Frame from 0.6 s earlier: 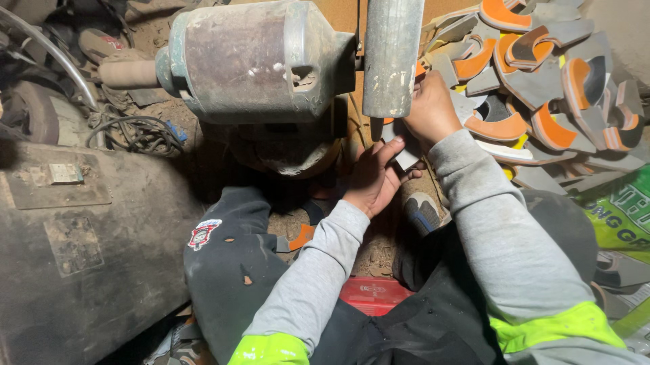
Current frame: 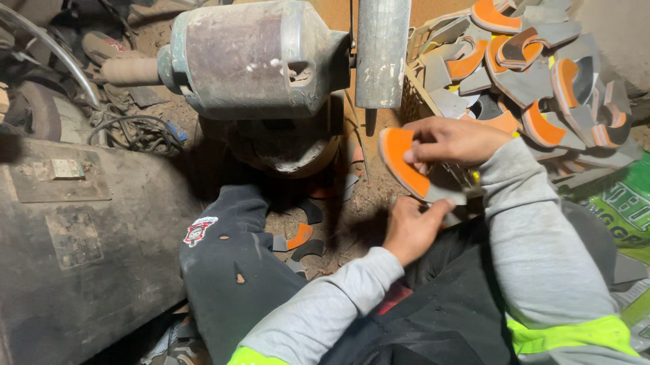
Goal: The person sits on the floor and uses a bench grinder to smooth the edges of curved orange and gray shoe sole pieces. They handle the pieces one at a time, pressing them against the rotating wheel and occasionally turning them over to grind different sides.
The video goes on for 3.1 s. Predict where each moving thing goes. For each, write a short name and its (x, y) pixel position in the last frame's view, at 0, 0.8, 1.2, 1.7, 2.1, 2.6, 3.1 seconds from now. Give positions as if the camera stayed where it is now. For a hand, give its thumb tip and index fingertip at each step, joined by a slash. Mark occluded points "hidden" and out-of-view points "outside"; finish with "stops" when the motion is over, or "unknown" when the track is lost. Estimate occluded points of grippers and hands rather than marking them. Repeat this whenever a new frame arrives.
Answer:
curved orange and gray sole piece: (414, 176) (398, 137) (393, 117) (420, 153) (400, 126) (392, 118) (394, 131)
left hand: (446, 202)/(445, 205) (418, 156)/(427, 158) (408, 130)/(421, 135) (455, 178)/(464, 174) (453, 157)/(462, 144) (443, 146)/(454, 139) (427, 159)/(438, 144)
right hand: (407, 157)/(399, 155) (393, 106)/(399, 103) (391, 79)/(402, 78) (410, 140)/(412, 114) (400, 123)/(400, 101) (403, 112)/(404, 100) (381, 111)/(394, 91)

